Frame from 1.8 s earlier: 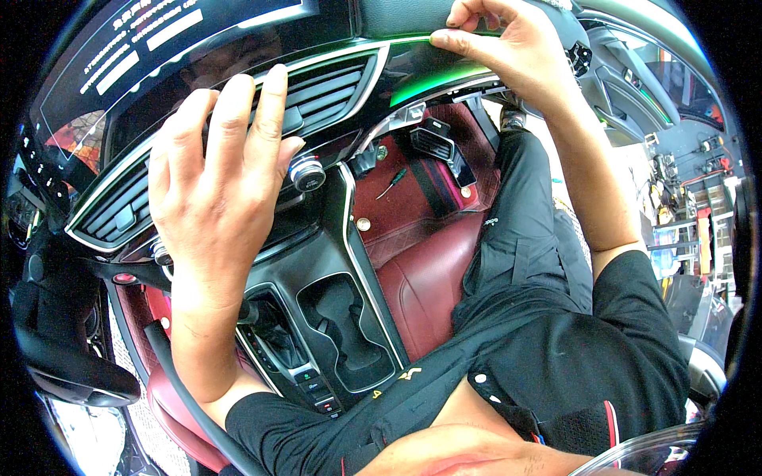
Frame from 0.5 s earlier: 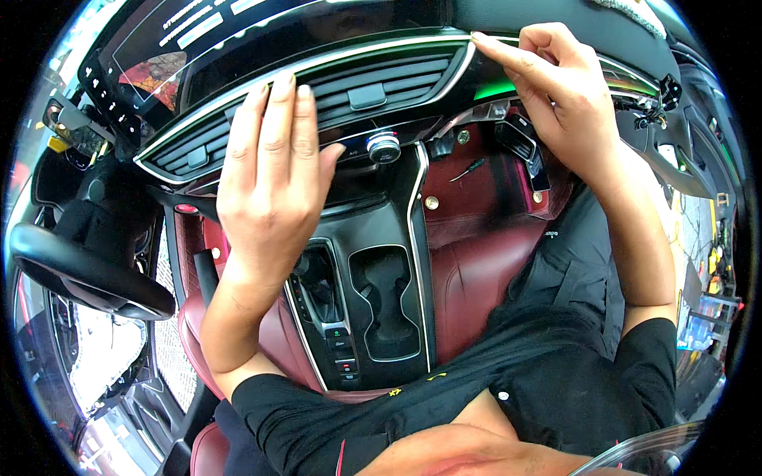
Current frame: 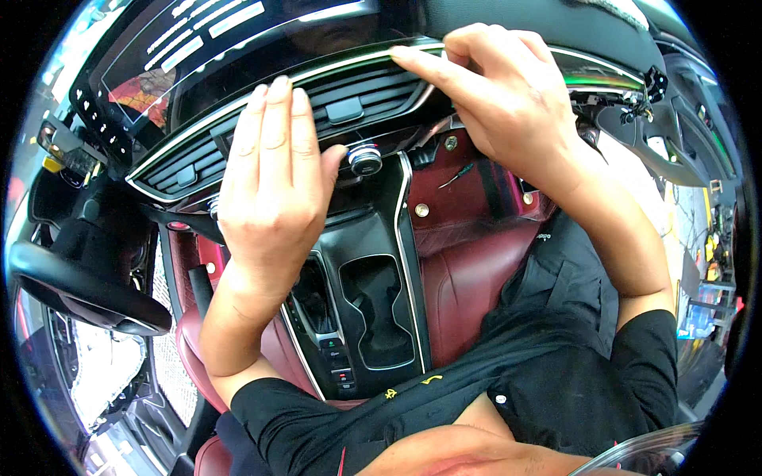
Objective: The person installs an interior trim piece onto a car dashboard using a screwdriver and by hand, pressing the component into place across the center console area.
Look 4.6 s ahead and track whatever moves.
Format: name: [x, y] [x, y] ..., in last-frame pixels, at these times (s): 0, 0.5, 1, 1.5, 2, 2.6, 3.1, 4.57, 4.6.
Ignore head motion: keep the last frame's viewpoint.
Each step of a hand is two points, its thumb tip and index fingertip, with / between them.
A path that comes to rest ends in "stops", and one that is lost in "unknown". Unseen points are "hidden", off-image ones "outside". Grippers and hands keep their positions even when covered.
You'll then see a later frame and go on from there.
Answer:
long silver dashboard trim light strip: [438, 46] [450, 42] [501, 46] [571, 57] [583, 59] [581, 57] [575, 53] [592, 53] [590, 54]
left hand: [330, 142]/[297, 93] [307, 149]/[272, 102] [364, 151]/[337, 98] [493, 100]/[499, 61] [509, 102]/[518, 64] [535, 105]/[549, 69] [538, 111]/[557, 70] [578, 65]/[597, 26] [578, 56]/[597, 19]
right hand: [459, 83]/[394, 54] [536, 78]/[517, 47] [598, 106]/[600, 74] [627, 95]/[637, 83] [626, 75]/[633, 72] [625, 73]/[636, 71] [628, 70]/[636, 69] [622, 73]/[624, 61] [621, 72]/[624, 61]

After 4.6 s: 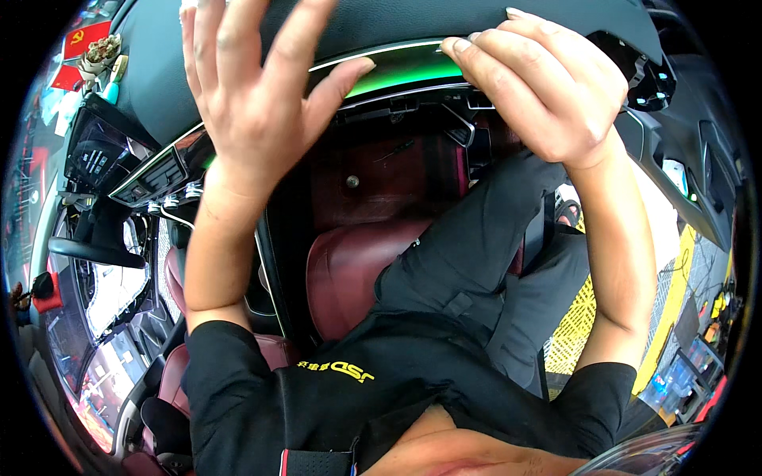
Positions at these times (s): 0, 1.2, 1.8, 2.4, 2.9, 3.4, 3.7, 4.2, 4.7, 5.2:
long silver dashboard trim light strip: [327, 64] [383, 50] [405, 39] [280, 77] [294, 67] [297, 65] [304, 64] hidden hidden hidden
thin wire with white connector: [580, 70] [580, 70] [586, 61] [569, 56] [565, 58] [553, 43] [551, 43] [579, 74] [557, 37] hidden
left hand: [353, 59]/outside [458, 35]/outside [504, 34]/[531, 20] [484, 71]/[509, 31] [498, 78]/[532, 39] [496, 77]/[535, 39] [494, 50]/[540, 22] [532, 75]/[555, 31] [530, 68]/[543, 31] [539, 80]/[555, 37]
right hand: [475, 58]/[461, 36] [559, 69]/[579, 51] [561, 49]/[566, 48] [562, 53]/[565, 40] [571, 86]/[585, 74] [575, 41]/[571, 35] [583, 58]/[569, 47] [556, 126]/[585, 103] [570, 44]/[562, 26] [552, 41]/[545, 38]

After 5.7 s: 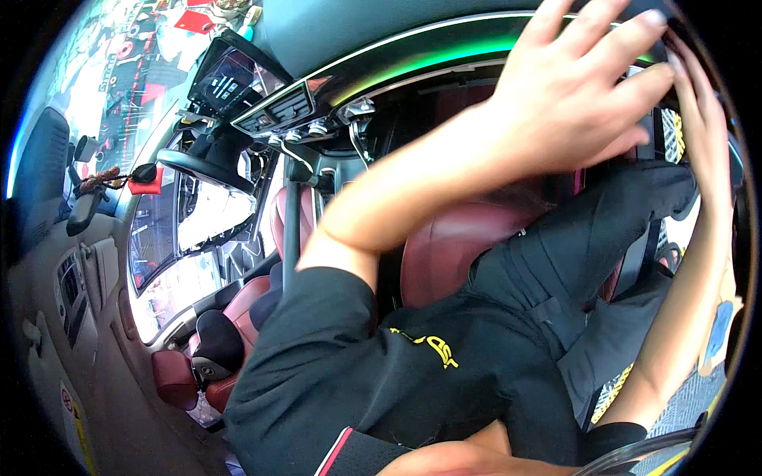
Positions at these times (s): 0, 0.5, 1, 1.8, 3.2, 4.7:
long silver dashboard trim light strip: [387, 43] [372, 46] [387, 38] [375, 46] [406, 19] outside
left hand: [627, 111]/[655, 56] [321, 123]/[292, 108] [379, 105]/[358, 81] [310, 108]/[279, 98] [328, 95]/[304, 73] [310, 105]/[304, 75]
right hand: [677, 67]/[670, 33] [655, 59]/[667, 27] [635, 61]/[639, 37] [628, 73]/[644, 26] [662, 232]/[676, 225] [665, 258]/[674, 242]

